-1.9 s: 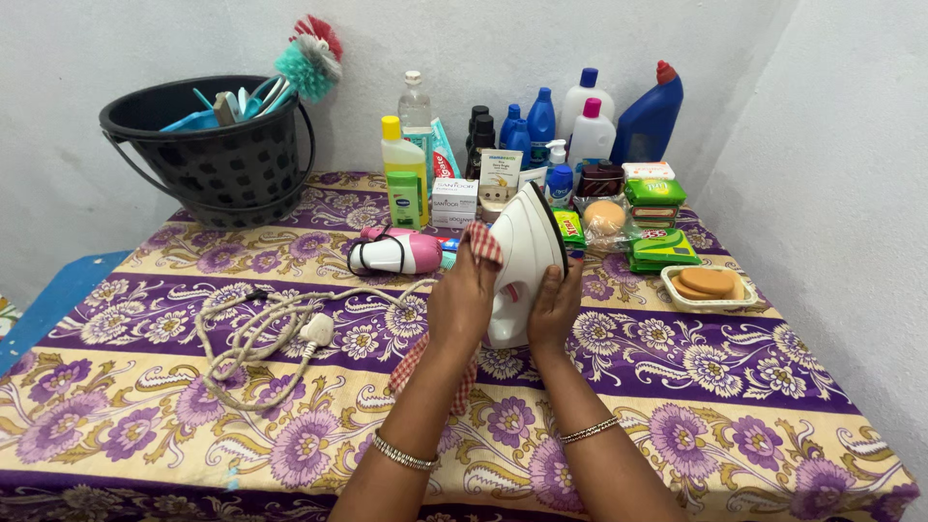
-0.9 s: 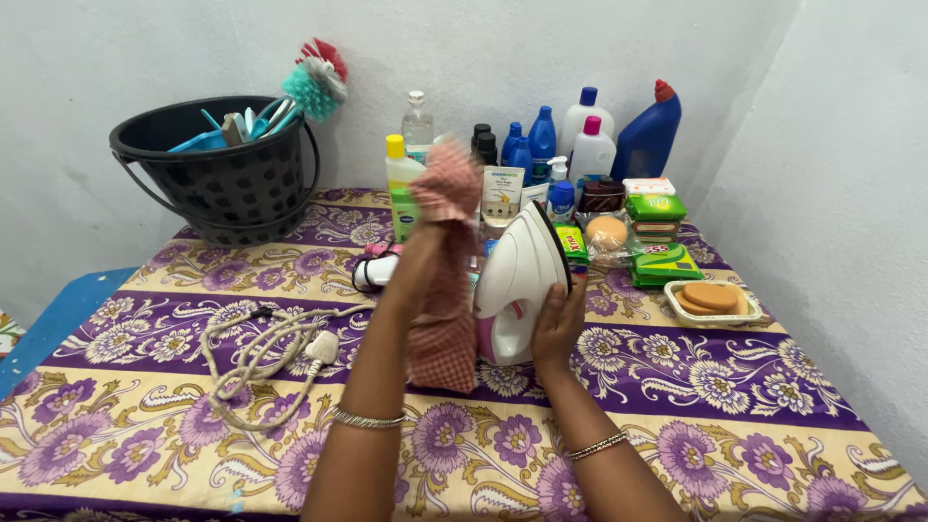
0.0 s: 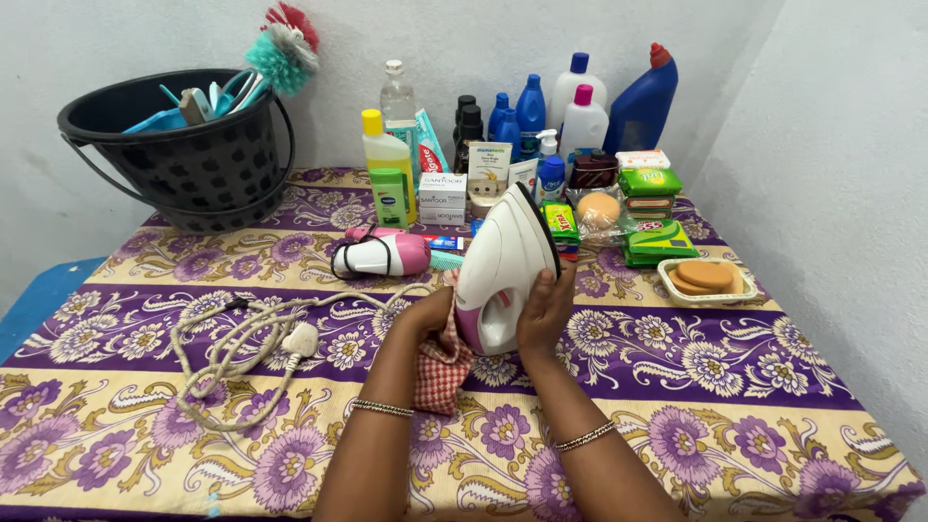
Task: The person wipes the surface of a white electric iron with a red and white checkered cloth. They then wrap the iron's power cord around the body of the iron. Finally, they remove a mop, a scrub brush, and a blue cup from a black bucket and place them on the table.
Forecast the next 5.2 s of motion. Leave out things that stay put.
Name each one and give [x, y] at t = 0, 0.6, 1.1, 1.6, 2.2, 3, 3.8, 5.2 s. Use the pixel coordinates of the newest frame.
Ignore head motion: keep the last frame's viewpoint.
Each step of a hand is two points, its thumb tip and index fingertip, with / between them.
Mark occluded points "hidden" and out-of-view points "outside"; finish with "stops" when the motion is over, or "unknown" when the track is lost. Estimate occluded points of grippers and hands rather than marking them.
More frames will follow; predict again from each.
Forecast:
white and pink electric iron: [505, 270] [498, 254] [498, 254] [498, 254] [498, 254] [511, 272] [485, 268] [500, 266]
red and white checkered cloth: [442, 362] [427, 267] [548, 279] [565, 313] [583, 326] [648, 279] [550, 244] [479, 195]
left hand: [469, 296]/[473, 299] [408, 218]/[406, 190] [533, 289]/[542, 266] [580, 346]/[577, 283] [545, 290]/[574, 291] [507, 277]/[463, 236] [489, 317]/[479, 251] [487, 291]/[483, 273]
right hand: [547, 273]/[545, 265] [432, 323]/[464, 282] [612, 290]/[646, 279] [684, 261]/[640, 246] [663, 264]/[619, 265] [721, 267]/[709, 256] [492, 285]/[503, 242] [519, 166]/[492, 194]

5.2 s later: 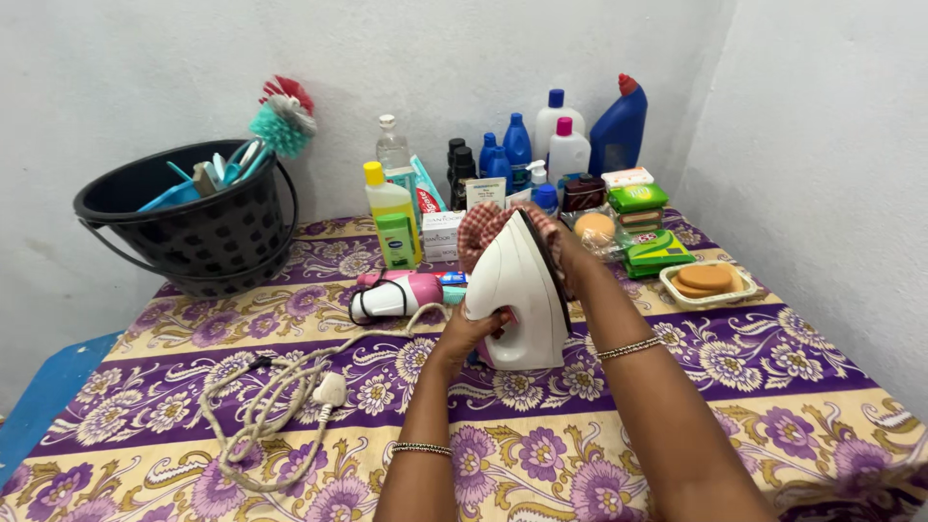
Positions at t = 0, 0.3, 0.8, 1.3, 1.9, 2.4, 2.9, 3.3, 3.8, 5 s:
white and pink electric iron: [518, 293] [518, 296] [519, 298] [510, 296] [521, 300] [521, 301] [511, 326] [517, 291] [524, 297] [533, 296]
red and white checkered cloth: [490, 229] [521, 250] [565, 280] [549, 271] [573, 360] [616, 299] [517, 256] [560, 327] [616, 326] [581, 356]
left hand: [507, 318]/[500, 302] [510, 319]/[493, 285] [511, 319]/[499, 292] [510, 321]/[501, 296] [515, 323]/[505, 295] [517, 321]/[505, 290] [507, 323]/[498, 287] [511, 322]/[503, 293] [516, 325]/[504, 291] [527, 310]/[507, 290]
right hand: [525, 200]/[501, 227] [546, 254]/[527, 279] [589, 256]/[570, 265] [538, 281]/[541, 261] [548, 357]/[558, 343] [613, 284]/[622, 285] [505, 258]/[529, 221] [544, 334]/[572, 316] [609, 314]/[621, 312] [568, 277]/[547, 298]

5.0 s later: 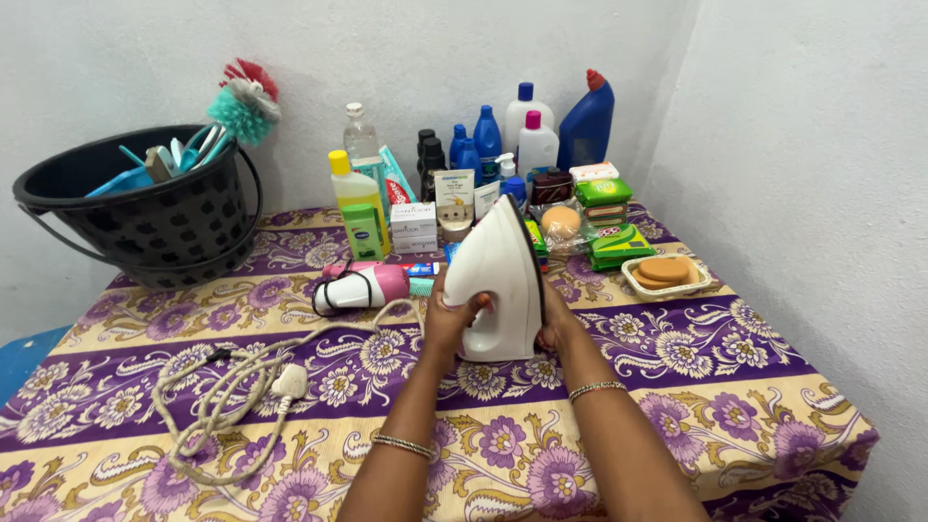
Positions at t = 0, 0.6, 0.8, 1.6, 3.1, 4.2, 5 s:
white and pink electric iron: [494, 283] [487, 270] [482, 267] [440, 255] [483, 295] [494, 348] [494, 348]
red and white checkered cloth: [542, 342] [540, 342] [533, 335] [488, 337] [596, 298] [600, 306] [600, 306]
iron's cream power cord with plug: [228, 403] [228, 403] [228, 403] [228, 403] [228, 403] [228, 403] [248, 395]
left hand: [488, 297]/[470, 277] [481, 284]/[460, 275] [478, 281]/[456, 276] [433, 278]/[428, 276] [473, 275]/[467, 272] [447, 302]/[442, 277] [316, 390]/[281, 366]
right hand: [530, 265]/[510, 287] [539, 257]/[514, 265] [530, 255]/[504, 264] [514, 272]/[477, 273] [536, 280]/[542, 271] [517, 284]/[513, 275] [504, 277]/[490, 278]

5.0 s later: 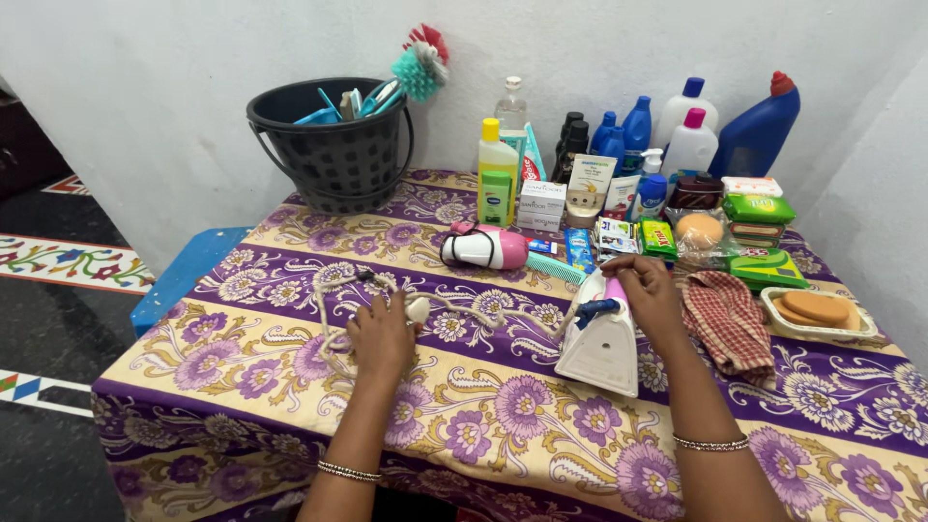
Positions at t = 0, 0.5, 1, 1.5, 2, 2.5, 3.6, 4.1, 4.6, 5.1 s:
iron's cream power cord with plug: [370, 312] [444, 293] [462, 296] [515, 334] [748, 344] [739, 372] [723, 371] [693, 380] [719, 376] [788, 384]
left hand: [420, 326]/[397, 297] [442, 274]/[442, 279] [434, 258]/[433, 268] [462, 263]/[472, 270] [558, 273]/[552, 231] [607, 274]/[602, 255] [570, 271]/[568, 271] [610, 250]/[608, 240] [697, 383]/[694, 352] [731, 351]/[729, 340]
right hand: [620, 270]/[604, 268] [517, 328]/[505, 311] [412, 409]/[415, 386] [666, 377]/[647, 375] outside [811, 327]/[819, 312] [638, 300]/[642, 300] [720, 347]/[718, 335] [760, 352]/[750, 328] [864, 339]/[849, 323]

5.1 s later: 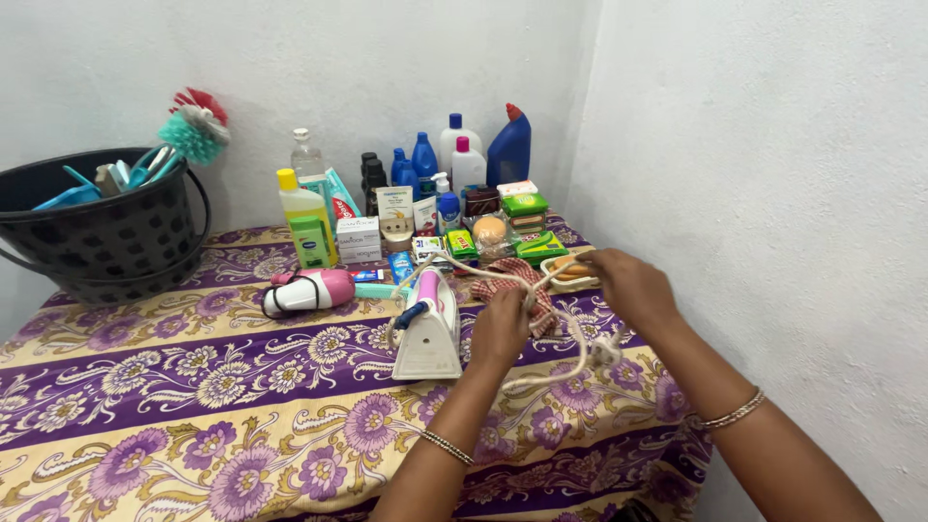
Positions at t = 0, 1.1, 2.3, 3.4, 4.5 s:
iron's cream power cord with plug: [551, 312] [518, 306] [585, 330] [297, 317] [292, 312]
left hand: [527, 305]/[523, 298] [521, 271]/[527, 276] [558, 300]/[551, 260] [282, 280]/[305, 270] [270, 283]/[290, 285]
right hand: [590, 266]/[581, 259] [563, 283]/[560, 259] [635, 234]/[626, 245] [450, 299]/[453, 278] [489, 296]/[486, 280]

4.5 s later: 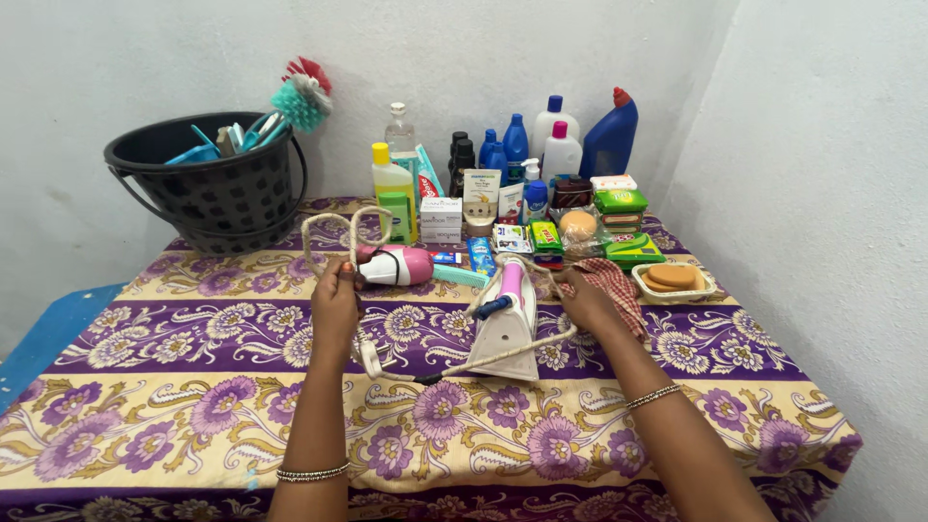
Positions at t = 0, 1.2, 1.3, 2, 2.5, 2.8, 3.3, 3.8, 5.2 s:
iron's cream power cord with plug: [362, 290] [470, 213] [470, 211] [522, 230] [568, 244] [581, 256] [567, 314] [621, 306] [511, 291]
left hand: [347, 261]/[365, 264] [452, 216]/[464, 208] [447, 210]/[460, 207] [472, 218]/[471, 178] [446, 277]/[445, 271] [458, 284]/[462, 280] [463, 276]/[446, 269] [626, 381]/[593, 319] [431, 267]/[450, 274]
right hand: [560, 295]/[558, 278] [473, 244]/[488, 187] [470, 235]/[474, 201] [444, 212]/[440, 215] [509, 203]/[504, 221] [537, 242]/[543, 266] [608, 302]/[625, 325] [640, 279]/[654, 302] [542, 283]/[552, 311]

